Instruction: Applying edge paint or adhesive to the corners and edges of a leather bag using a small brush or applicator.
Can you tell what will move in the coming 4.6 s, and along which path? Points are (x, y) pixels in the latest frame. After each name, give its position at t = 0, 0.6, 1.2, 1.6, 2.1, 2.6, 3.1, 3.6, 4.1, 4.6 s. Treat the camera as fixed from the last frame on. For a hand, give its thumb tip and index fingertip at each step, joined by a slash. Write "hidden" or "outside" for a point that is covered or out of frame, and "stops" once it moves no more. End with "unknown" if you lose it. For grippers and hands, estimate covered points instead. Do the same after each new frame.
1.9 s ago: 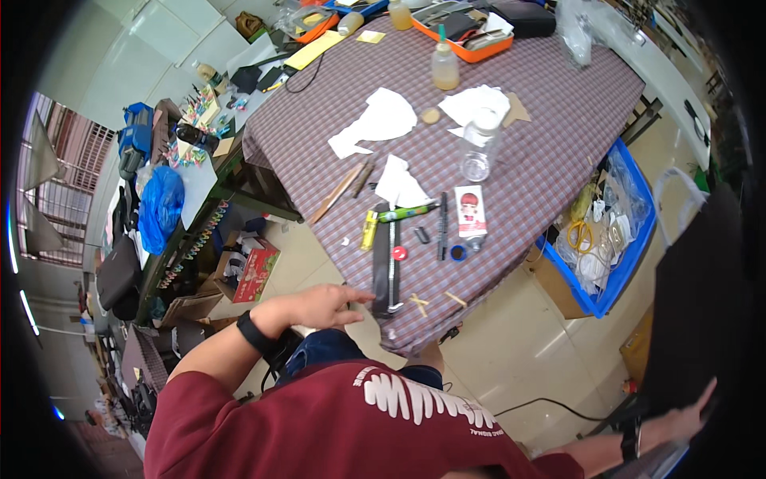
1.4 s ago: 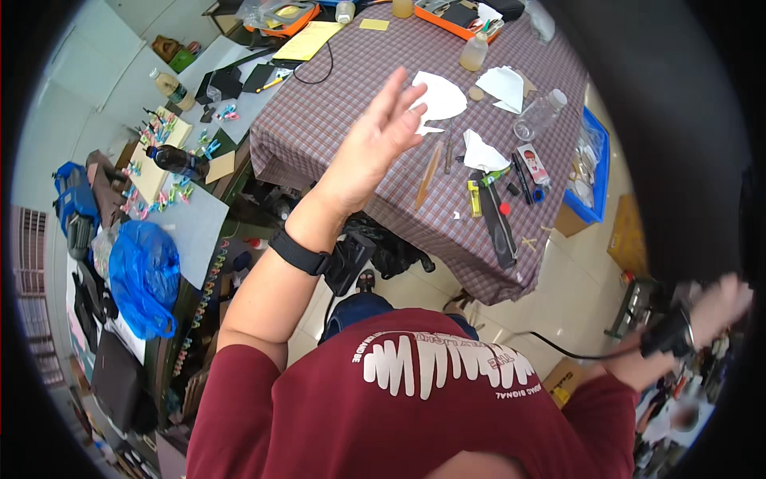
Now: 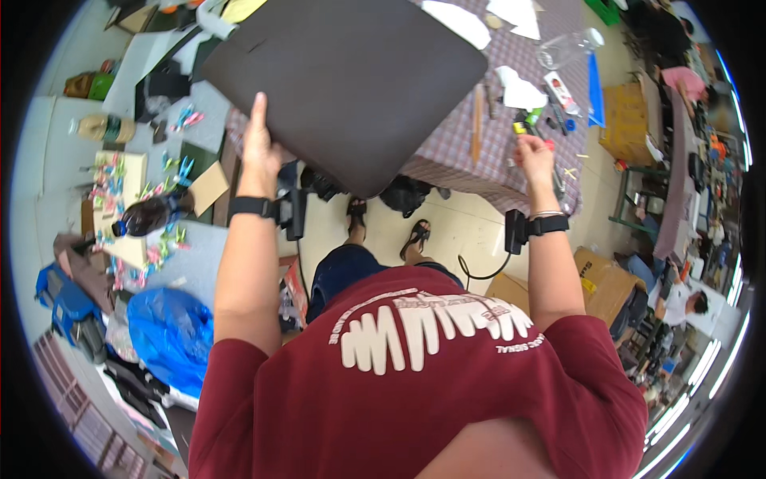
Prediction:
dark brown leather bag: (345, 84) (335, 43) (401, 64) (401, 73) stops
yellow lighter: (519, 129) (513, 134) (438, 222) (432, 214) stops
left hand: (261, 98)/(262, 97) (251, 85)/(219, 71) (377, 125)/(283, 81) (384, 138)/(277, 98) (389, 145)/(288, 97) (385, 141)/(279, 95) (381, 144)/(290, 107) (383, 146)/(293, 111) (390, 148)/(289, 105) (388, 148)/(281, 100)
right hand: (515, 138)/(514, 135) (504, 142)/(511, 131) (409, 235)/(420, 219) (408, 218)/(414, 213) stops

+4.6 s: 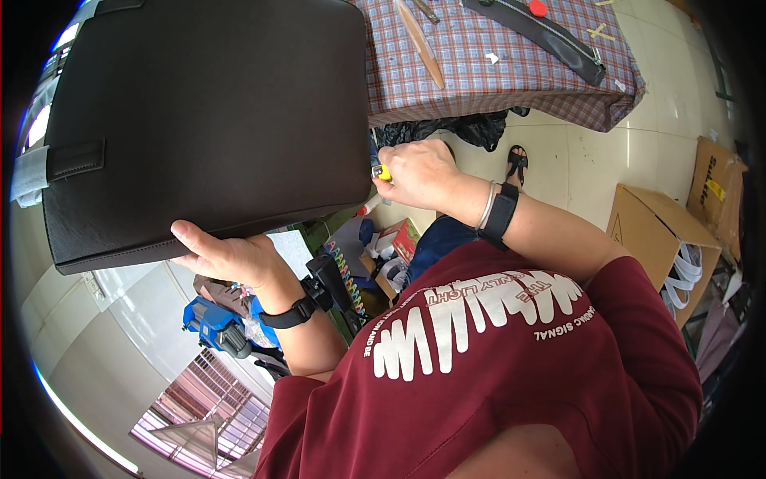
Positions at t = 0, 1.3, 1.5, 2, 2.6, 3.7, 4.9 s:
dark brown leather bag: (212, 123) (213, 126) (210, 125) (210, 129) (297, 79) (295, 95) (294, 101)
yellow lighter: (383, 174) (387, 170) (409, 161) (388, 50) (471, 27) (350, 205) (338, 144)
left hand: (175, 221)/(163, 208) (178, 226)/(165, 210) (165, 219)/(160, 208) (134, 221)/(143, 197) (214, 104)/(234, 90) (307, 150)/(312, 141) (352, 173)/(307, 145)
right hand: (380, 182)/(396, 168) (388, 179)/(399, 162) (407, 174)/(400, 138) (365, 54)/(381, 33) (439, 39)/(439, 18) (366, 195)/(315, 176) (341, 166)/(349, 160)

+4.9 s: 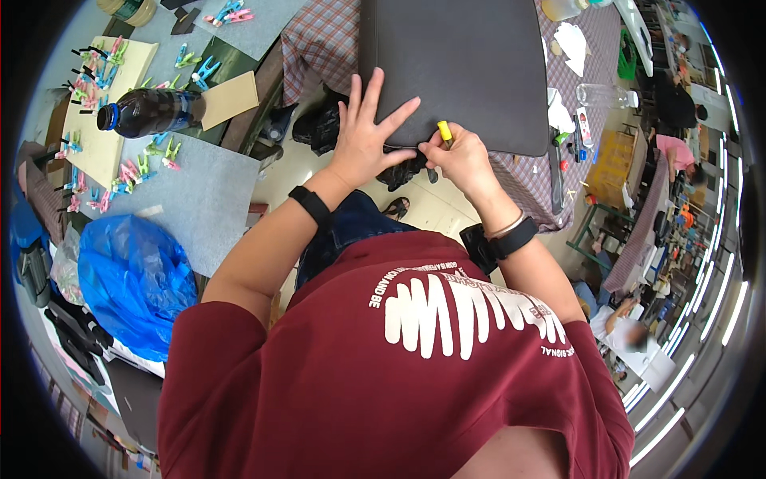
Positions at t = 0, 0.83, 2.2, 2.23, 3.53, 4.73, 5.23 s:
yellow lighter: (444, 132) (431, 123) (423, 122) (423, 121) (420, 121) (432, 171) (542, 168)
left hand: (406, 155)/(416, 101) (410, 148)/(420, 104) (404, 146)/(412, 108) (404, 146)/(413, 108) (399, 148)/(409, 108) (399, 146)/(386, 86) (362, 92)/(345, 76)
right hand: (424, 146)/(434, 150) (418, 142)/(429, 143) (412, 142)/(420, 146) (412, 142)/(420, 147) (409, 141)/(415, 146) (442, 174)/(433, 128) (530, 177)/(545, 160)

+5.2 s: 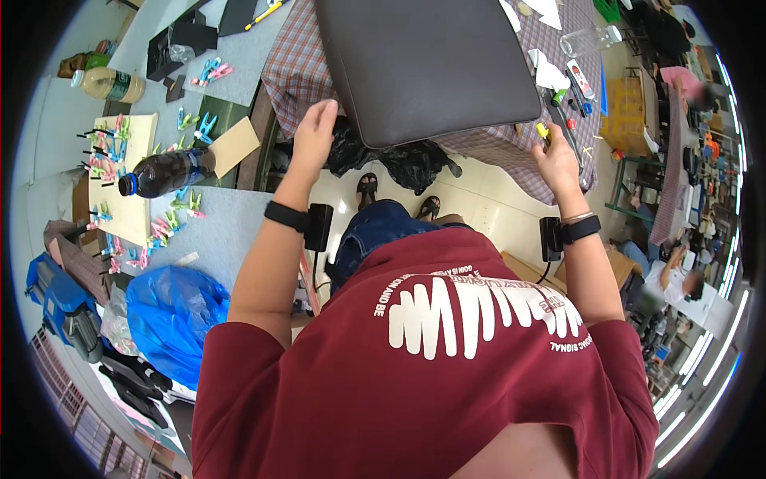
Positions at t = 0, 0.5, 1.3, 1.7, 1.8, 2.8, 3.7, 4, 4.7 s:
dark brown leather bag: (425, 57) (420, 44) (433, 51) (494, 39) (509, 34) (504, 42) (479, 74) (456, 69) (450, 66)
yellow lighter: (542, 132) (586, 138) stops
wooden-handled awl applicator: hidden (505, 75) (583, 91) (621, 104) (630, 123) (590, 123) (535, 97) (530, 91) (532, 88)
left hand: (345, 110)/(330, 99) (321, 94)/(319, 104) (325, 127)/(331, 128) (418, 90)/(355, 88) (440, 83)/(364, 75) (393, 63)/(380, 78) (459, 149)/(389, 120) (458, 146)/(378, 128) (463, 144)/(377, 127)
right hand: (536, 144)/(546, 124) (577, 148)/(587, 136) (526, 77)/(521, 70) (621, 96)/(619, 91) (626, 106)/(624, 102) (591, 110)/(588, 113) (530, 127)/(523, 133) (517, 124)/(510, 130) (516, 124)/(511, 130)

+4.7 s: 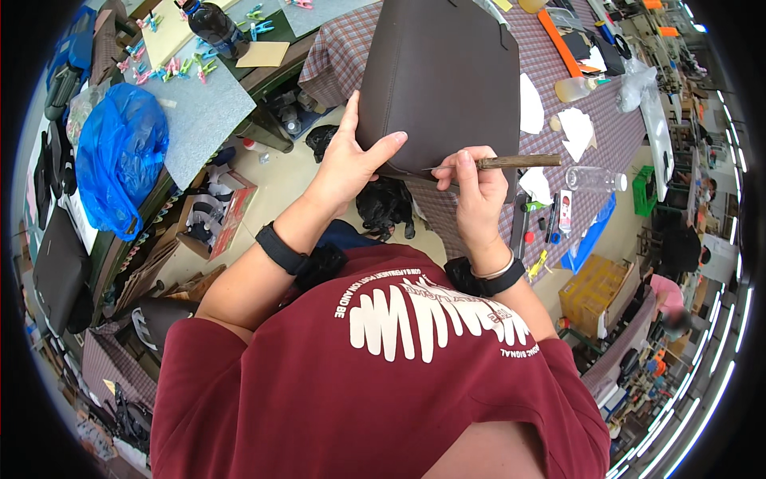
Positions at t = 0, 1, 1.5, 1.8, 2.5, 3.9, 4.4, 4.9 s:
dark brown leather bag: (440, 86) (439, 94) (452, 95) (454, 94) (450, 97) (434, 102) (436, 101) (424, 108)
wooden-handled awl applicator: (506, 162) (453, 230) (429, 216) (431, 219) (423, 209) (420, 220) (403, 224) (512, 214)
left hand: (403, 137)/(357, 97) (379, 127)/(350, 96) (374, 127)/(352, 96) (370, 126)/(349, 96) (363, 128)/(347, 98) (353, 134)/(339, 103) (350, 134)/(338, 102) (338, 137)/(335, 112)
right hand: (460, 153)/(454, 159) (430, 195)/(434, 179) (420, 185)/(407, 162) (421, 184)/(408, 160) (417, 173)/(405, 155) (407, 183)/(392, 162) (393, 188)/(378, 166) (508, 179)/(517, 154)

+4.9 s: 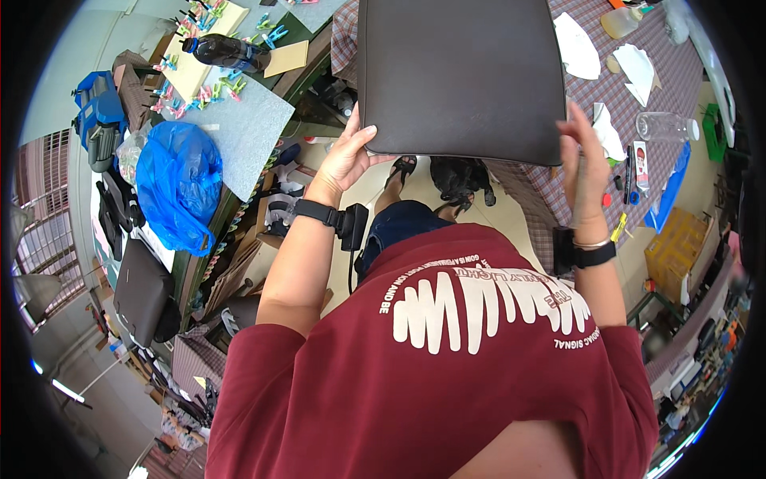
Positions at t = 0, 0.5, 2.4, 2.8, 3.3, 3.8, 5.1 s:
dark brown leather bag: (461, 72) (462, 62) (452, 69) (451, 70) (453, 74) (462, 71) (456, 53)
wooden-handled awl applicator: (577, 180) (648, 236) (447, 164) (461, 167) (449, 166) (639, 183) (644, 234)
left hand: (375, 124)/(371, 97) (362, 125)/(362, 105) (405, 145)/(385, 101) (400, 143)/(382, 98) (402, 145)/(383, 99) (384, 133)/(372, 110) (376, 148)/(349, 101)
right hand: (567, 138)/(571, 108) (643, 207)/(638, 210) (441, 154)/(425, 148) (451, 155)/(424, 146) (438, 153)/(419, 147) (626, 141)/(622, 127) (643, 211)/(637, 211)

